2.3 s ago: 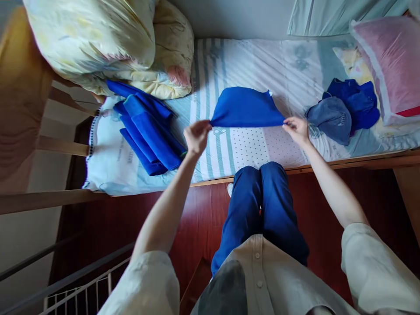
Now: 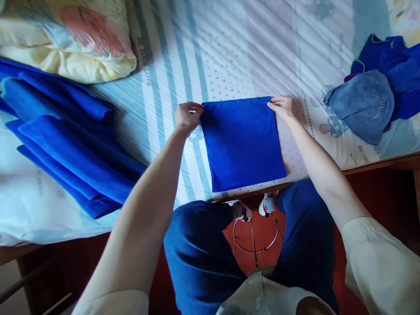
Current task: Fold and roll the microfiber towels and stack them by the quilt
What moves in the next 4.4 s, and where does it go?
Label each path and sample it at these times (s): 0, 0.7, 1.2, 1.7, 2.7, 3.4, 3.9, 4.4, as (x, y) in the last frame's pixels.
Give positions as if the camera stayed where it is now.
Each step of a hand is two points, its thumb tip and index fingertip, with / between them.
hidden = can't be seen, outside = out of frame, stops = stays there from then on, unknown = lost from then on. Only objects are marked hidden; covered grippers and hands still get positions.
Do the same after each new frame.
blue microfiber towel: (243, 143) (243, 141) (243, 139) (242, 134) (241, 133) (244, 137) (243, 135) hidden
left hand: (203, 109)/(202, 107) (206, 99)/(206, 100) (210, 101)/(206, 100) (208, 91)/(200, 87) (246, 137)/(236, 120) (215, 180)/(214, 172) (216, 172)/(215, 175) unknown
right hand: (260, 101)/(266, 97) (265, 96)/(266, 94) (265, 96)/(266, 93) (259, 87)/(260, 84) (246, 133)/(247, 114) (281, 163)/(279, 156) (279, 161)/(278, 162) unknown

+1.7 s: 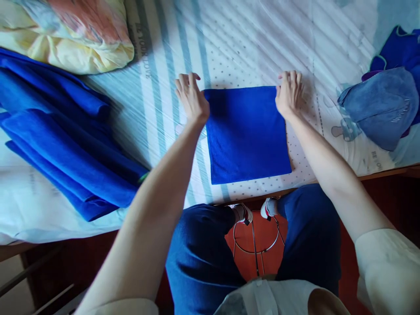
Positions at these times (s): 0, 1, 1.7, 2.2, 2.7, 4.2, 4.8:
blue microfiber towel: (247, 134) (246, 133) (250, 138) (249, 135) hidden (249, 158) (248, 154)
left hand: (213, 87)/(204, 81) (252, 138)/(242, 119) (217, 182)/(216, 173) (218, 174)/(218, 176) unknown
right hand: (268, 84)/(269, 80) (252, 134)/(254, 113) (288, 166)/(286, 158) (285, 164)/(284, 165) unknown

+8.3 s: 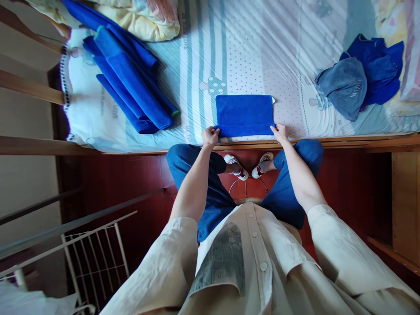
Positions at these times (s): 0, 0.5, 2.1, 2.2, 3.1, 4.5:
left hand: (218, 129)/(217, 131) (217, 129)/(218, 133) (215, 128)/(216, 130) (216, 127)/(217, 130) (226, 138)/(225, 125) (224, 123)/(219, 124)

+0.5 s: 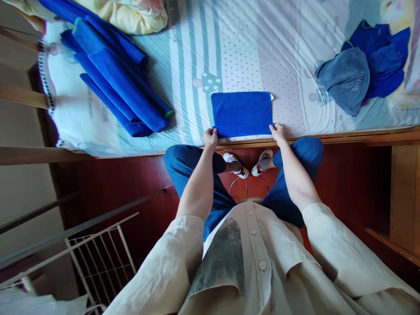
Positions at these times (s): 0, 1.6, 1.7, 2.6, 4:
left hand: (214, 129)/(215, 133) (213, 127)/(213, 129) (213, 127)/(214, 129) (224, 138)/(223, 124) (221, 122)/(217, 123)

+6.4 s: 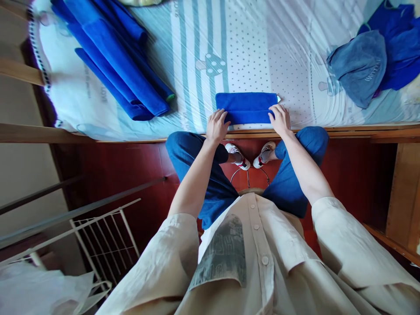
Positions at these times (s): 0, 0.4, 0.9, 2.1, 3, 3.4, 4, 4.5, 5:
blue microfiber towel: (247, 108) (246, 108) (246, 109) (246, 113) (248, 115) (247, 114) (254, 110) (250, 101) (227, 57)
left hand: (228, 122)/(228, 111) (229, 125)/(228, 109) (223, 121)/(229, 114) (217, 112)/(216, 112) (218, 114)/(217, 113) unknown
right hand: (265, 114)/(266, 108) (265, 123)/(264, 106) (266, 120)/(263, 109) (269, 107)/(273, 112) (272, 111)/(273, 115) (275, 114)/(269, 109) (233, 109)/(235, 70) (227, 103)/(226, 90) (187, 47)/(205, 45)

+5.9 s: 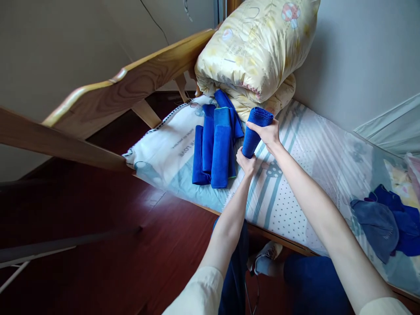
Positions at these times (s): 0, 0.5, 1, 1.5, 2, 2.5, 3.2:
blue microfiber towel: (255, 131) (249, 136) (247, 136) (242, 133) stops
grey microfiber towel: (376, 227) (376, 227) (376, 227) (376, 227) (376, 227) outside outside
left hand: (252, 155)/(242, 146) (249, 154)/(241, 147) (250, 155)/(239, 145) (275, 194)/(274, 179) (258, 232)/(263, 218) (256, 233)/(260, 215) (356, 251)/(349, 230)
right hand: (243, 120)/(250, 119) (239, 128)/(247, 125) (236, 131)/(246, 121) (303, 191)/(310, 181) (375, 263)/(380, 258) unknown

